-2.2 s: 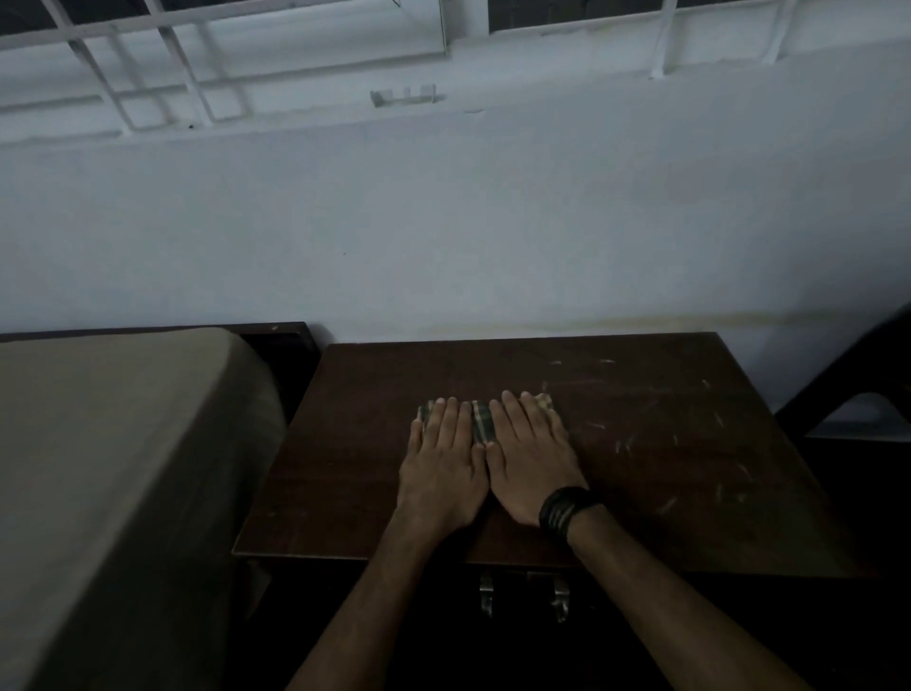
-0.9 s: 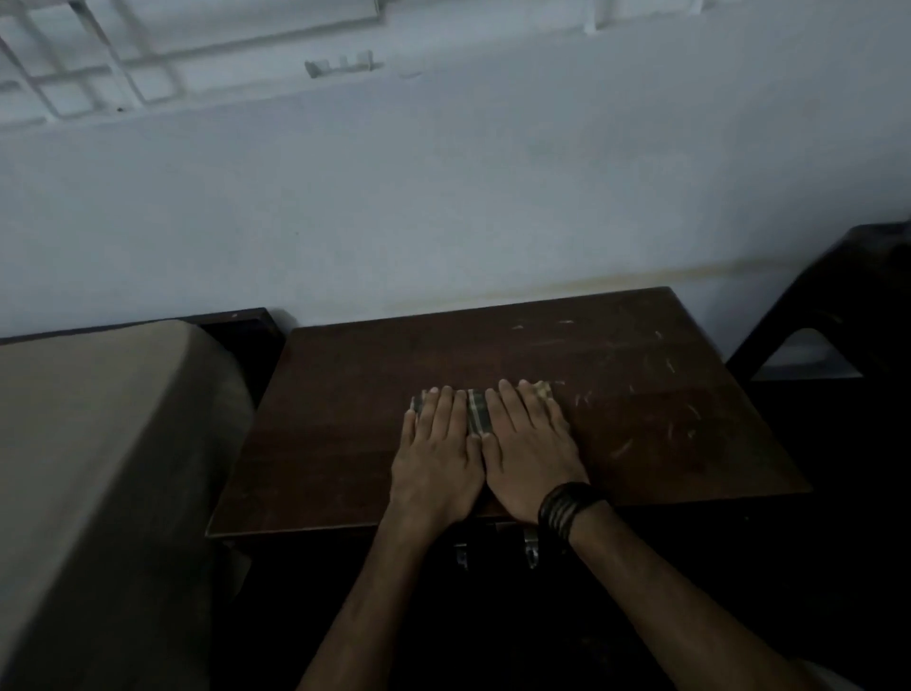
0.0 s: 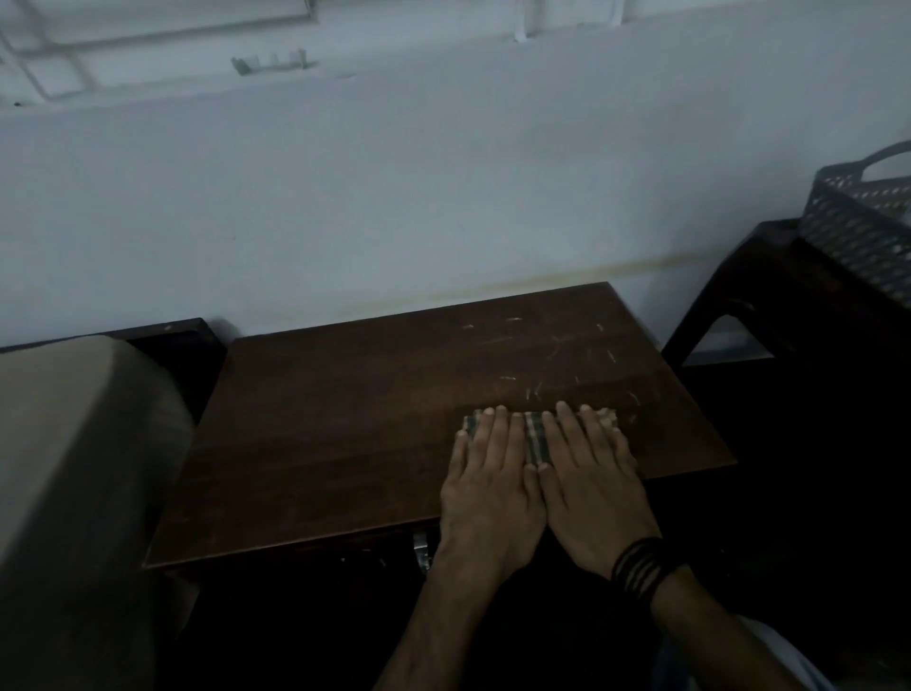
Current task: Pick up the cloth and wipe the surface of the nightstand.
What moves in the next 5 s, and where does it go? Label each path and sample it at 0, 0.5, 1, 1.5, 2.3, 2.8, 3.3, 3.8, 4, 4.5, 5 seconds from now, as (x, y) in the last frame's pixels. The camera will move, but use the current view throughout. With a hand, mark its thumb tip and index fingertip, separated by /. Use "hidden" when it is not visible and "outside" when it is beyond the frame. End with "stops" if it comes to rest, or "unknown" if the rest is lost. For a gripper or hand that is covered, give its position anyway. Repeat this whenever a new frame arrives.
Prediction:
green and beige checkered cloth: (537, 442) (425, 455) (606, 444) (596, 437) (541, 383) (542, 352) (554, 361) (537, 433) (531, 437) (494, 407) (523, 335)
left hand: (525, 469)/(510, 434) (426, 484)/(403, 430) (575, 452)/(554, 396) (498, 424)/(473, 385) (445, 397)/(434, 362) (445, 399)/(434, 362) (445, 400)/(434, 362) (444, 399)/(433, 364) (415, 387)/(406, 356) (406, 382)/(390, 351) (406, 382)/(391, 350)
right hand: (544, 465)/(554, 432) (439, 473)/(438, 423) (620, 463)/(615, 416) (567, 430)/(567, 385) (495, 386)/(502, 364) (555, 298)/(570, 331) (518, 283)/(515, 311) (492, 424)/(510, 376) (481, 436)/(488, 382) (449, 407)/(448, 362) (489, 325)/(490, 297)

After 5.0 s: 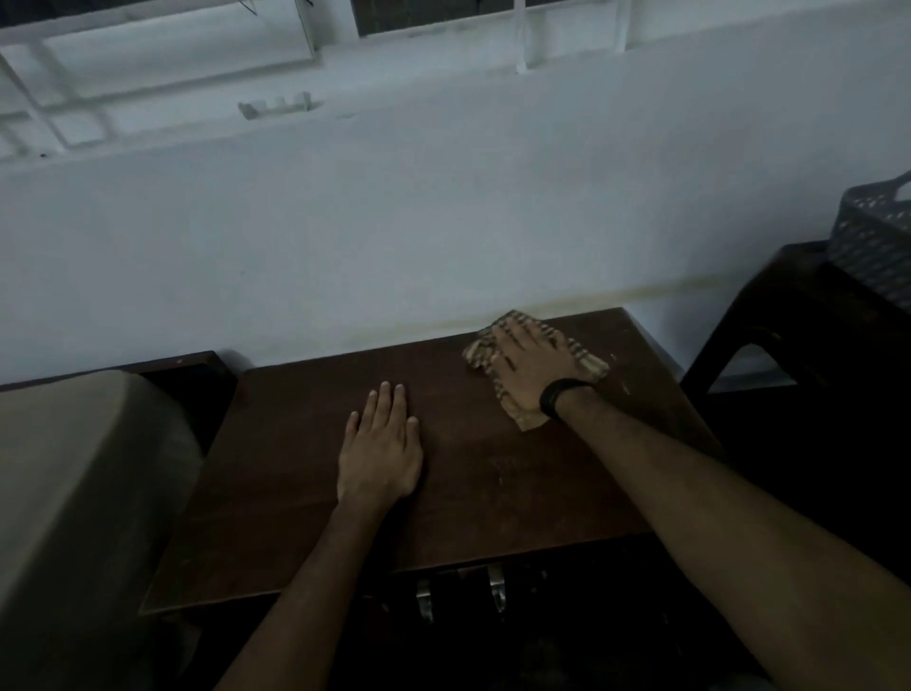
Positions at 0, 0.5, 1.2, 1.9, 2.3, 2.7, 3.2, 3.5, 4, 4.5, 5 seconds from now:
green and beige checkered cloth: (532, 365) (525, 416) (584, 467) (634, 469) (612, 390) (654, 465) (608, 368) (591, 356) (641, 416) (608, 348) (655, 409)
left hand: (411, 416)/(396, 382) (423, 394)/(402, 366) (422, 397)/(406, 368) (449, 419)/(427, 386) (472, 407)/(442, 376) (474, 405)/(442, 375) (577, 354)/(565, 320) (562, 341)/(544, 318) (617, 398)/(599, 362) (604, 328)/(583, 304) (639, 395)/(611, 359)
right hand: (497, 356)/(498, 326) (478, 410)/(479, 368) (540, 453)/(534, 405) (578, 457)/(588, 404) (565, 377)/(580, 340) (595, 454)/(603, 401) (565, 367)/(560, 322) (555, 349)/(549, 312) (593, 409)/(604, 352) (578, 338)/(587, 300) (605, 403)/(620, 351)

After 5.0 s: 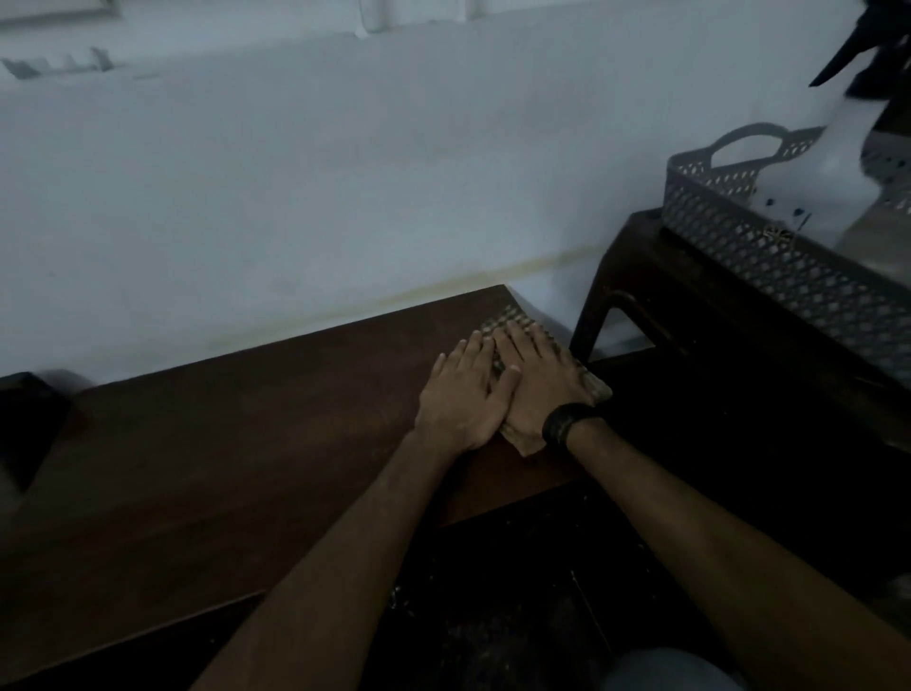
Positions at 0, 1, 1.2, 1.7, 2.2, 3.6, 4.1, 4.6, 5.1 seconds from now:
green and beige checkered cloth: (532, 379) (505, 334) (499, 323) (501, 323) (530, 391) (524, 351) (503, 325) (556, 416) (553, 405)
left hand: (514, 367)/(489, 334) (502, 315)/(483, 292) (496, 301)/(479, 283) (504, 307)/(479, 288) (513, 384)/(488, 350) (527, 331)/(491, 308) (501, 306)/(472, 287) (562, 395)/(527, 356) (554, 378)/(528, 341)
right hand: (486, 378)/(499, 326) (473, 333)/(490, 285) (469, 316)/(482, 279) (469, 327)/(488, 283) (479, 398)/(496, 339) (484, 366)/(498, 301) (464, 328)/(481, 281) (509, 415)/(535, 347) (508, 391)/(533, 332)

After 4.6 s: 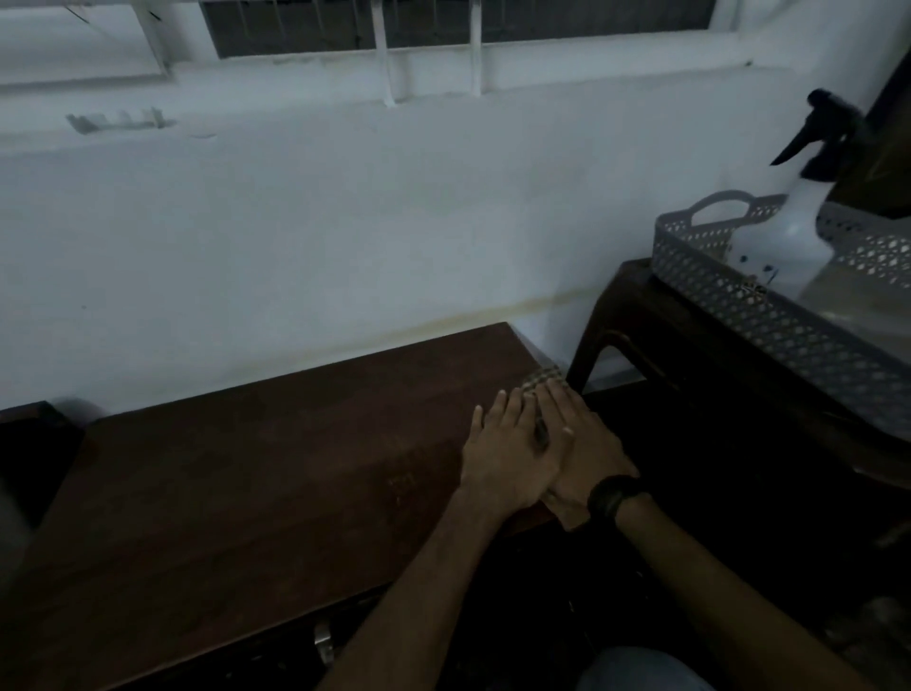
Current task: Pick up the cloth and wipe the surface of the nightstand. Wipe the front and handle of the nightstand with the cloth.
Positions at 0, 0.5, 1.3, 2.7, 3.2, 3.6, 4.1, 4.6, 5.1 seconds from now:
green and beige checkered cloth: (561, 445) (558, 434) (499, 356) (403, 443) (342, 552) (307, 607) outside (136, 689) outside
left hand: (567, 425)/(532, 389) (559, 410)/(532, 374) (502, 336)/(478, 318) (389, 450)/(351, 414) (287, 561)/(282, 514) (195, 632)/(201, 601) outside outside outside
right hand: (518, 444)/(540, 380) (516, 421)/(537, 366) (471, 355)/(483, 315) (351, 451)/(358, 399) (279, 561)/(288, 489) (238, 627)/(253, 574) outside/(97, 690) outside/(101, 687) outside

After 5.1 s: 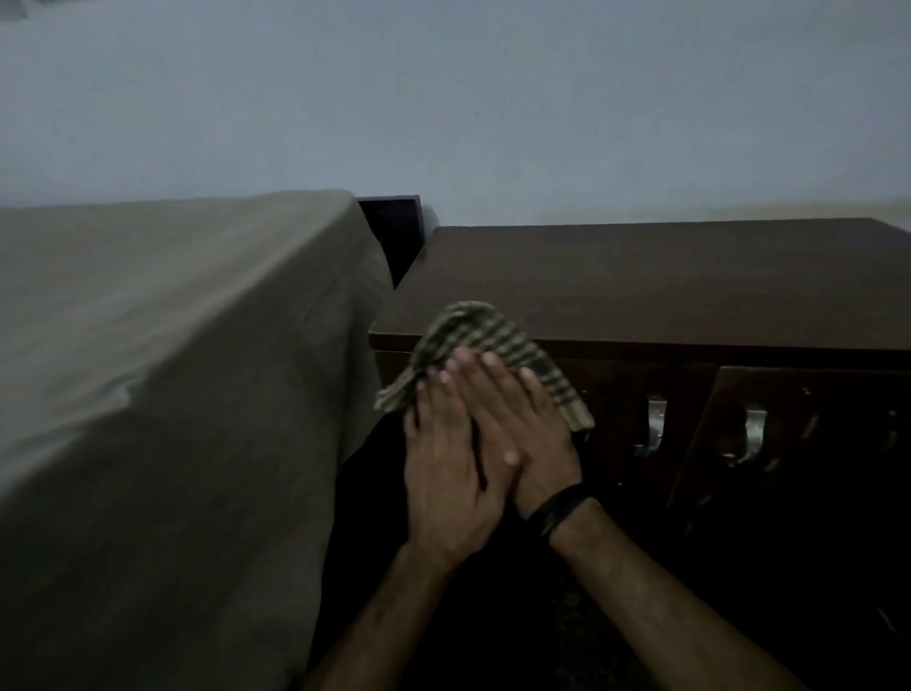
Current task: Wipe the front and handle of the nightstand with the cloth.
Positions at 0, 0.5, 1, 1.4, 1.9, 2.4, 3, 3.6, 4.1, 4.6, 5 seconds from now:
green and beige checkered cloth: (480, 375) (464, 366) (475, 405) (469, 398) (555, 391) (553, 392) (431, 392) (558, 413) (529, 418) (482, 443) (480, 446)
left hand: (508, 441)/(444, 375) (473, 402)/(408, 351) (487, 445)/(427, 392) (487, 437)/(419, 385) (595, 460)/(519, 378) (571, 484)/(516, 375) (474, 439)/(399, 381) (582, 478)/(541, 390) (542, 469)/(498, 401) (497, 475)/(439, 429) (497, 480)/(437, 435)
right hand: (474, 414)/(454, 363) (445, 400)/(423, 350) (462, 436)/(437, 383) (464, 426)/(433, 375) (557, 432)/(550, 372) (542, 433)/(554, 363) (449, 421)/(415, 364) (549, 457)/(569, 394) (527, 456)/(532, 395) (485, 465)/(463, 425) (494, 474)/(459, 431)

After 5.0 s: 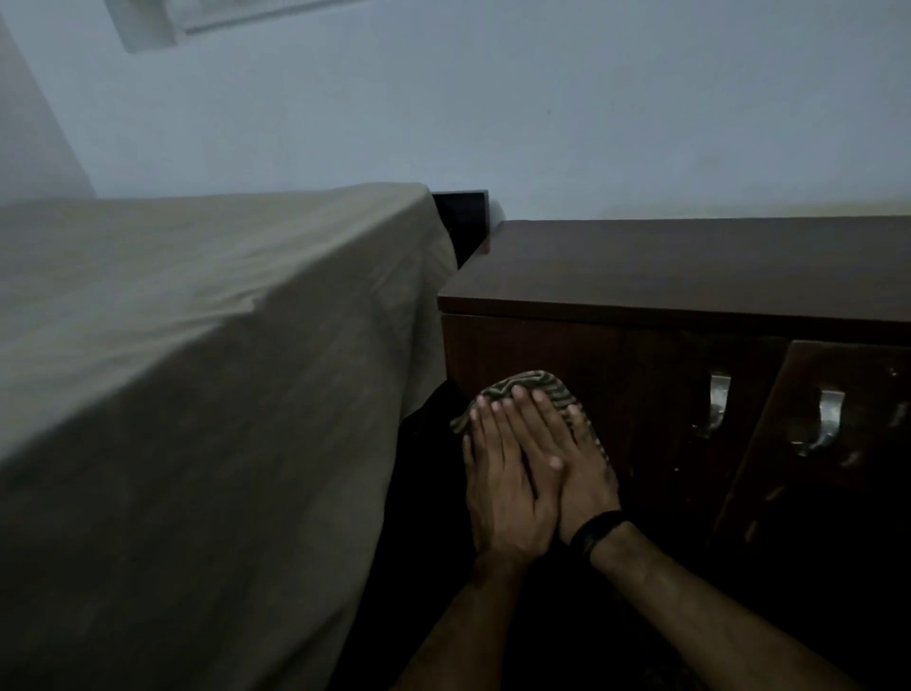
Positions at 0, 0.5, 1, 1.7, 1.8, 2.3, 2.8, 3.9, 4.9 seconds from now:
green and beige checkered cloth: (532, 419) (553, 371) (612, 434) (696, 429) (693, 417) (709, 400) (709, 407) (710, 388) (693, 448)
left hand: (547, 451)/(491, 404) (594, 410)/(520, 354) (617, 468)/(583, 408) (665, 413)/(639, 413) (664, 399)/(634, 399) (690, 398)/(682, 390) (706, 392)/(692, 398) (713, 363)/(707, 400) (691, 431)/(682, 440)
right hand: (543, 452)/(513, 399) (546, 405)/(537, 353) (627, 483)/(663, 441) (778, 432)/(777, 432) (767, 409)/(767, 403) (725, 419)/(734, 401) (725, 408)/(738, 397) (721, 387)/(732, 385) (702, 445)/(706, 449)

